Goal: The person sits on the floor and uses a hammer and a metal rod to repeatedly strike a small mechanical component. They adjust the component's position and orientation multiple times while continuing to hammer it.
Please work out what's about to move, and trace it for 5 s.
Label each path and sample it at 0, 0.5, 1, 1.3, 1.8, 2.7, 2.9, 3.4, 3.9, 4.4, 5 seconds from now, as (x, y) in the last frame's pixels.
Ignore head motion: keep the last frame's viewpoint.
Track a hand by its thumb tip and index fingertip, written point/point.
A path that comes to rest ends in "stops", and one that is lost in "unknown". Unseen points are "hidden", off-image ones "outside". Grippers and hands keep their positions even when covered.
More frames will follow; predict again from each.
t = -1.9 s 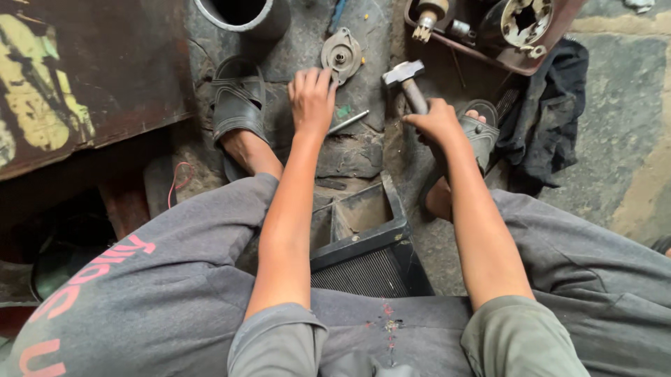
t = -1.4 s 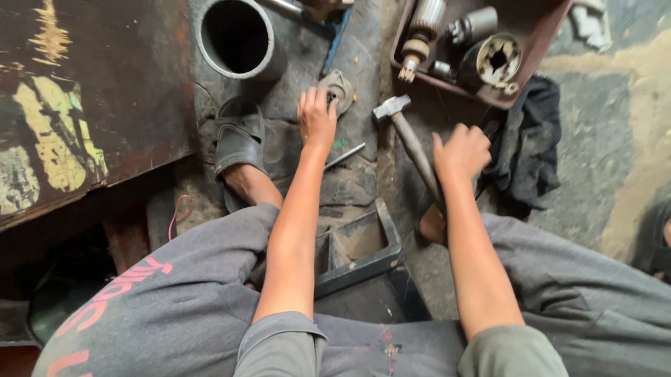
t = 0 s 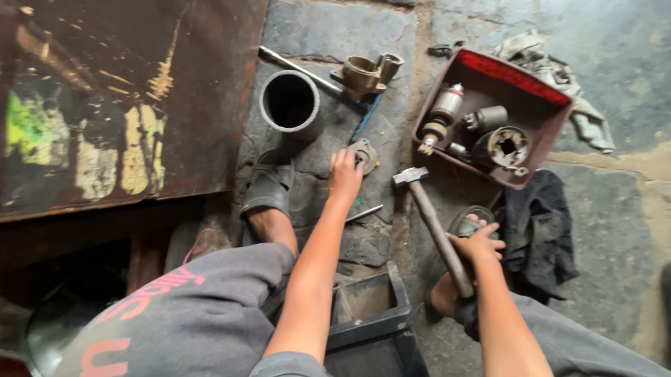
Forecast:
right hand: (446, 238)/(501, 226) (445, 237)/(502, 226) (447, 220)/(474, 212) (469, 360)/(446, 272) outside/(451, 358) (459, 202)/(471, 200) (442, 231)/(493, 213) (442, 236)/(492, 228) stops

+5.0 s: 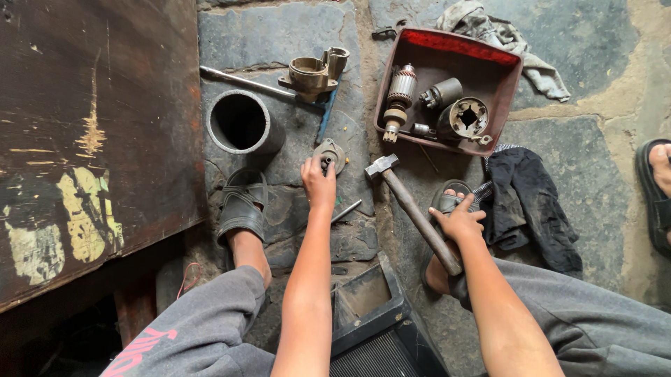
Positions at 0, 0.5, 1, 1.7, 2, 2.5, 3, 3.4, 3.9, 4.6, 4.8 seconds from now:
hammer: (413, 209) (413, 209) (413, 209) (413, 209) (410, 207) (406, 219) (395, 212) (379, 203) (360, 213) (363, 216) (363, 221)
metal rod with flared end: (345, 213) (345, 213) (352, 218) (305, 161) (321, 160) (324, 162) (328, 158) (328, 154) stops
left hand: (332, 165)/(325, 159) (334, 174)/(317, 165) (343, 210)/(344, 208) (316, 152)/(310, 151) (327, 150)/(321, 144) (325, 157)/(321, 148) (330, 157)/(327, 150) (330, 153)/(329, 144) (327, 147)/(331, 141) (331, 140)/(334, 135) (333, 141)/(334, 136)
right hand: (430, 212)/(476, 194) (429, 209)/(477, 190) (424, 188)/(452, 170) (413, 178)/(429, 184) (397, 187)/(405, 198) (388, 204)/(391, 214) (392, 189)/(390, 211) (380, 175)/(379, 190) (354, 187)/(364, 191) (378, 165)/(379, 191) (386, 163)/(383, 195)

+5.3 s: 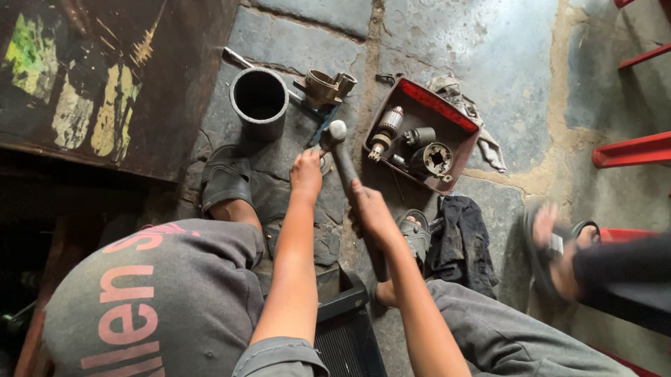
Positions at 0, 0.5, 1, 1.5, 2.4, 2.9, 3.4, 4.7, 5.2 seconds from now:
hammer: (355, 194) (364, 194) (380, 222) (362, 199) (362, 194) (370, 197) (368, 197) (357, 193) (366, 180)
right hand: (355, 180)/(352, 205) (368, 184)/(364, 204) (376, 204)/(376, 230) (367, 187)/(360, 212) (370, 182)/(372, 212) (376, 185)/(371, 213) (373, 183)/(369, 209) (365, 184)/(357, 210) (375, 178)/(363, 204)

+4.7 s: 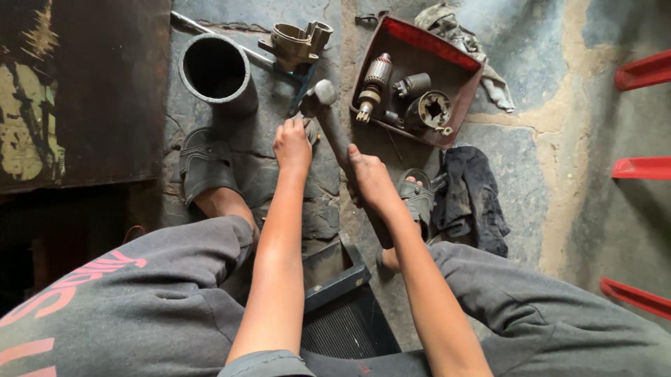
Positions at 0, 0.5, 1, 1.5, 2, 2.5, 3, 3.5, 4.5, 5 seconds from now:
hammer: (348, 159) (354, 145) (365, 150) (353, 157) (348, 162) (348, 162) (354, 159) (362, 141) (356, 133) (364, 145)
right hand: (355, 149)/(351, 177) (364, 142)/(355, 171) (370, 141)/(366, 171) (356, 147)/(357, 177) (351, 143)/(354, 166) (345, 146)/(351, 170) (356, 141)/(355, 173) (366, 136)/(364, 167) (370, 137)/(357, 165) (371, 133)/(365, 161)

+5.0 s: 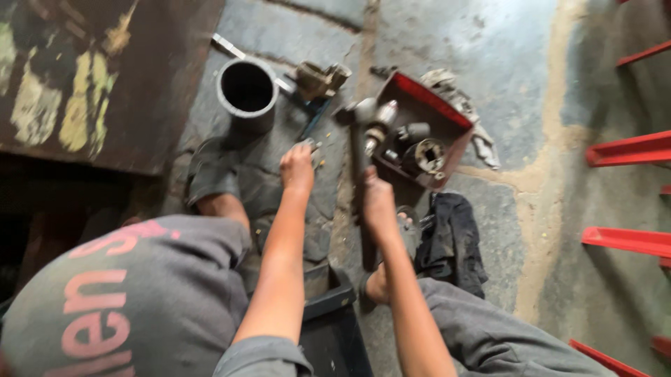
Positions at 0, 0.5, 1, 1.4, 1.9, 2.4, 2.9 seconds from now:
hammer: (364, 178) (361, 200) (363, 225) (359, 228) (348, 245) (351, 250) (351, 257)
metal rod with flared end: (313, 148) (307, 147) (282, 145) (288, 182) (317, 180) (320, 201) (320, 201)
oval metal end cover: (309, 155) (309, 155) (309, 155) (309, 155) (309, 155) (303, 156) (294, 173)
left hand: (306, 150)/(309, 144) (309, 153)/(309, 141) (297, 149)/(291, 147) (289, 201)/(277, 188) (305, 179)/(289, 166) (318, 175)/(319, 158) (357, 181)/(351, 155)
right hand: (372, 168)/(362, 193) (360, 186)/(360, 206) (347, 222)/(361, 237) (344, 230)/(356, 238) (336, 248)/(350, 242) (339, 250)/(356, 248) (340, 255)/(358, 253)

